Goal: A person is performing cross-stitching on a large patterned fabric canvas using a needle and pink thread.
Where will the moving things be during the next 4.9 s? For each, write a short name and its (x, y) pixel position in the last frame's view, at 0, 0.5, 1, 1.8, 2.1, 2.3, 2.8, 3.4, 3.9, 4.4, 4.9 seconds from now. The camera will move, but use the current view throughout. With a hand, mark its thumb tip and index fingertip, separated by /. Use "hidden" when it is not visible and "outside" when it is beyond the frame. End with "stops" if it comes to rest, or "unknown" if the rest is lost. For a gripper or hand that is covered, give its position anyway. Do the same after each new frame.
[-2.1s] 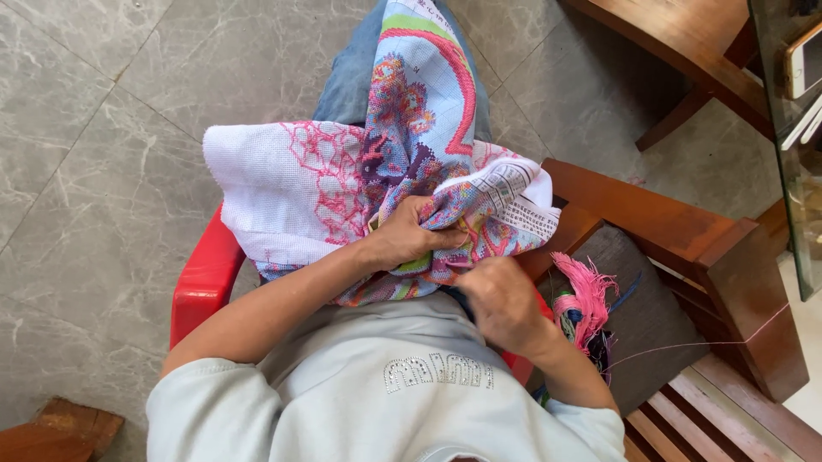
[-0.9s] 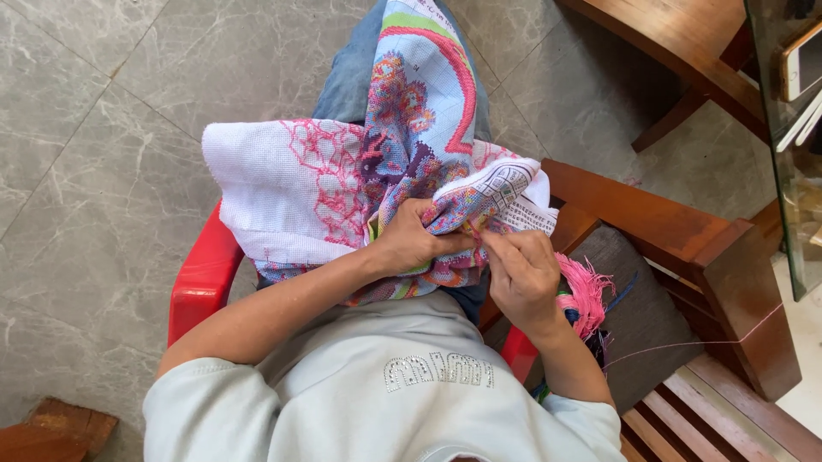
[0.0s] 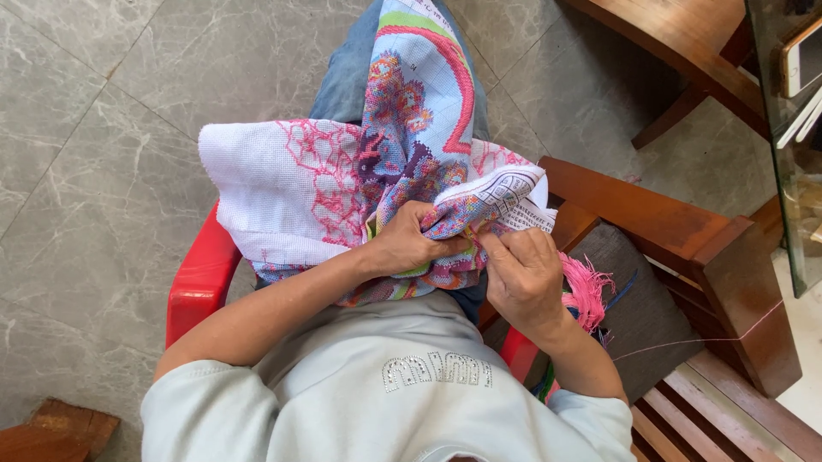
patterned cross-stitch canvas: (398, 184) (397, 183) (399, 184) (399, 185) (400, 185) (400, 185) (398, 191) (382, 180) (373, 209) (393, 216) (397, 211)
needle with pink thread: (477, 232) (473, 229) (470, 232) (475, 234) (477, 231) (475, 234) hidden hidden hidden hidden (479, 275)
left hand: (463, 245)/(465, 238) (462, 238)/(471, 228) (465, 240)/(475, 227) (467, 247)/(477, 227) (464, 242)/(470, 230) (464, 247)/(471, 234) (453, 281)/(468, 242) (452, 234)/(457, 229) (457, 250)/(443, 272) (458, 288)/(457, 275) (454, 271)/(466, 252)
right hand: (492, 240)/(483, 240) (485, 230)/(478, 232) (481, 233)/(474, 235) (481, 236)/(480, 231) (486, 233)/(483, 232) (485, 236)/(481, 235) (505, 222)/(509, 228) (536, 266)/(517, 259) (524, 236)/(509, 245) (523, 262)/(559, 249) (488, 279)/(490, 276)

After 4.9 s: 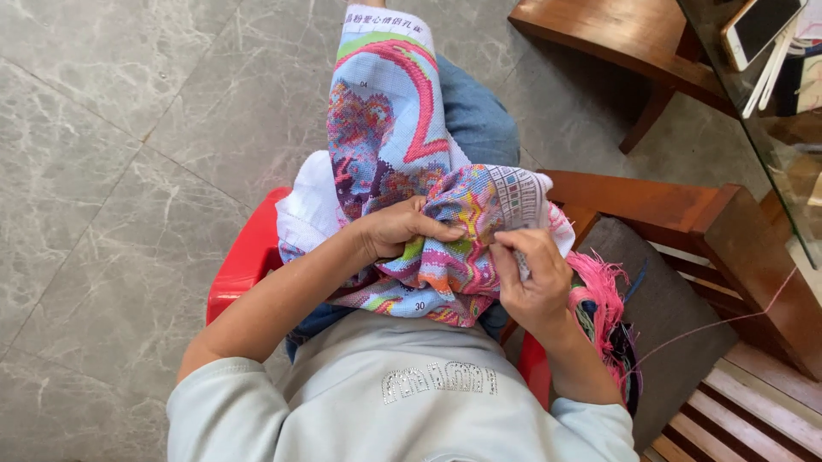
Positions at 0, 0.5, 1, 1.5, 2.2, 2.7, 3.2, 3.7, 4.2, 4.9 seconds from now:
left hand: (465, 240)/(474, 225) (466, 239)/(474, 223) (473, 238)/(478, 228) (475, 251)/(479, 236) (472, 254)/(475, 236) (475, 247)/(478, 226) (479, 247)/(480, 225) (479, 245)/(479, 224) (481, 252)/(484, 224) (478, 254)/(484, 229)
right hand: (497, 241)/(498, 236) (491, 245)/(486, 242) (488, 242)/(482, 234) (488, 252)/(483, 240) (531, 189)/(528, 194) (516, 229)/(505, 229) (507, 245)/(490, 238) (506, 246)/(489, 240) (499, 241)/(489, 244) (490, 249)/(483, 249)

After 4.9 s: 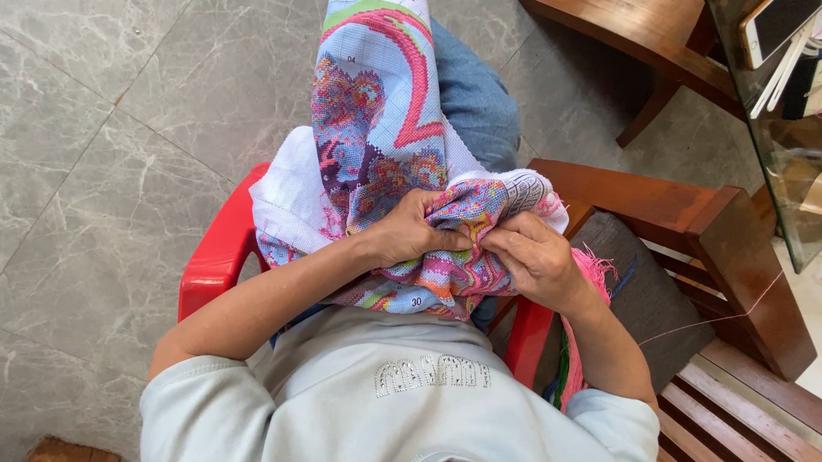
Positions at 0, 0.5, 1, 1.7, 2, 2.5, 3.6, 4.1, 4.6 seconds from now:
needle with pink thread: (478, 243) (477, 243) (461, 281) (514, 239) (488, 236) (485, 233) (481, 239) stops
left hand: (472, 246)/(479, 220) (476, 244)/(478, 214) (473, 229)/(474, 206) (478, 229)/(480, 202) (476, 233)/(478, 203) (481, 239)/(482, 206) (475, 247)/(481, 216) stops
right hand: (486, 242)/(478, 243) (479, 245)/(482, 239) (451, 305)/(455, 301) (529, 253)/(516, 246) (504, 244)/(490, 237) (503, 239)/(491, 234) (492, 239)/(485, 240) stops

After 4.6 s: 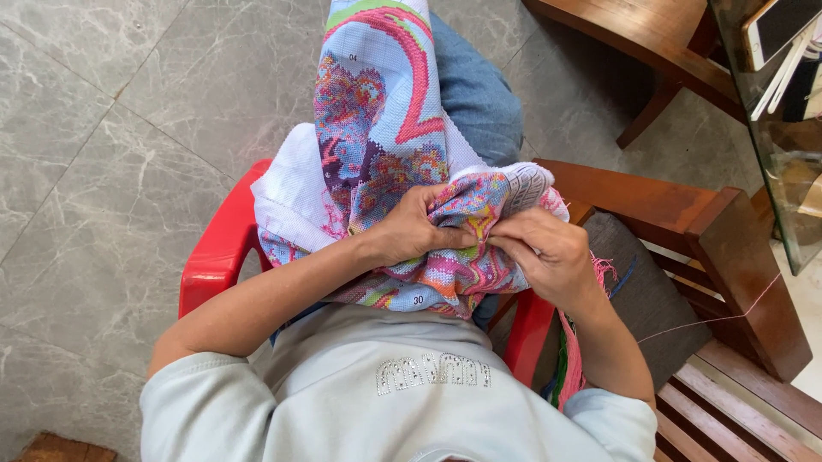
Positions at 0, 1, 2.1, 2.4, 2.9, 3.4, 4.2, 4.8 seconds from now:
needle with pink thread: (485, 239) (449, 292) (482, 228) (482, 228) (478, 235) (485, 227) (456, 291) (489, 237)
left hand: (475, 242)/(481, 211) (479, 222)/(482, 201) (477, 234)/(480, 202) (475, 235)/(476, 203) (474, 239)/(480, 205) (473, 233)/(478, 205) (477, 218)/(478, 197) (479, 236)/(481, 198)
right hand: (490, 235)/(485, 233) (435, 319)/(435, 320) (504, 238)/(487, 229) (501, 239)/(488, 230) (492, 232)/(482, 233) (496, 228)/(488, 222) (444, 319)/(444, 319) (509, 248)/(491, 240)

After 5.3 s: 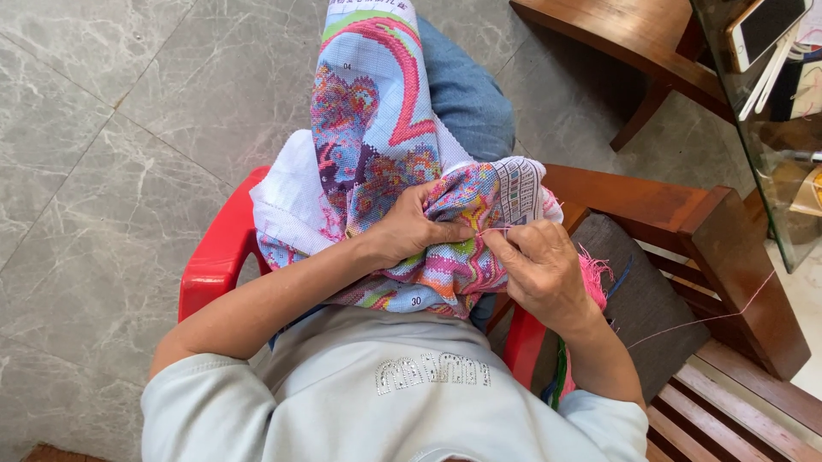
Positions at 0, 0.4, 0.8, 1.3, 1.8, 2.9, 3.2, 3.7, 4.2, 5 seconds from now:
needle with pink thread: (482, 234) (480, 234) (479, 232) (477, 240) (480, 248) (471, 233) (459, 281) (482, 264) (484, 242) (480, 239)
left hand: (475, 235)/(478, 198) (475, 233)/(477, 199) (477, 233)/(478, 195) (472, 246)/(481, 205) (473, 250)/(491, 201) (473, 226)/(476, 207) (472, 217)/(473, 204) (479, 243)/(479, 207) (475, 248)/(479, 212) (472, 247)/(475, 215)
right hand: (506, 242)/(485, 238) (502, 239)/(484, 238) (500, 244)/(485, 238) (487, 239)/(483, 243) (485, 247)/(480, 247) (472, 245)/(463, 239) (444, 304)/(448, 302) (488, 271)/(484, 264) (495, 248)/(489, 241) (497, 252)/(485, 242)

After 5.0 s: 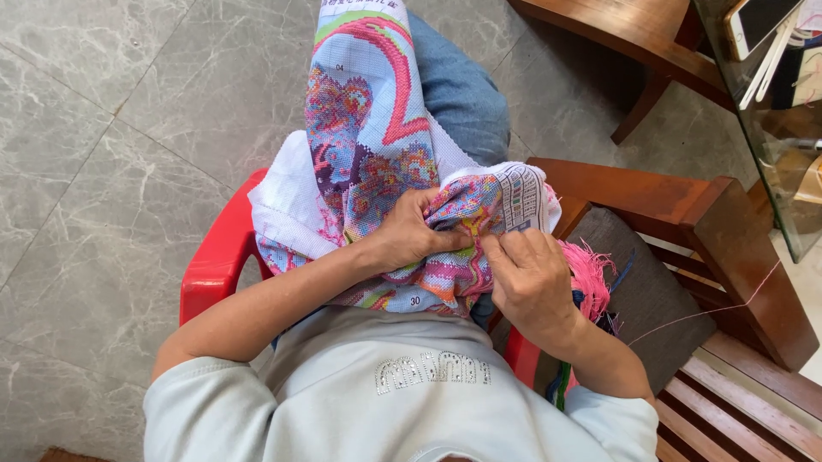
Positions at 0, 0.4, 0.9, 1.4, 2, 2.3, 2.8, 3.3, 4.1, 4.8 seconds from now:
needle with pink thread: (480, 236) (478, 242) (479, 239) (452, 276) (484, 238) (483, 236) stops
left hand: (472, 244)/(475, 212) (471, 247)/(474, 221) (473, 236)/(475, 216) (480, 220)/(480, 206) (475, 242)/(478, 207) (474, 242)/(477, 207) (474, 239)/(476, 209) (475, 235)/(477, 204) (477, 237)/(478, 212) (467, 236)/(476, 214)
right hand: (498, 249)/(485, 239) (493, 242)/(483, 244) (484, 245)/(481, 239) (438, 296)/(445, 297) (499, 245)/(493, 241) (501, 245)/(487, 238) (502, 247)/(486, 241) (499, 242)/(483, 235) (488, 221)/(482, 230) (486, 232)/(480, 236)

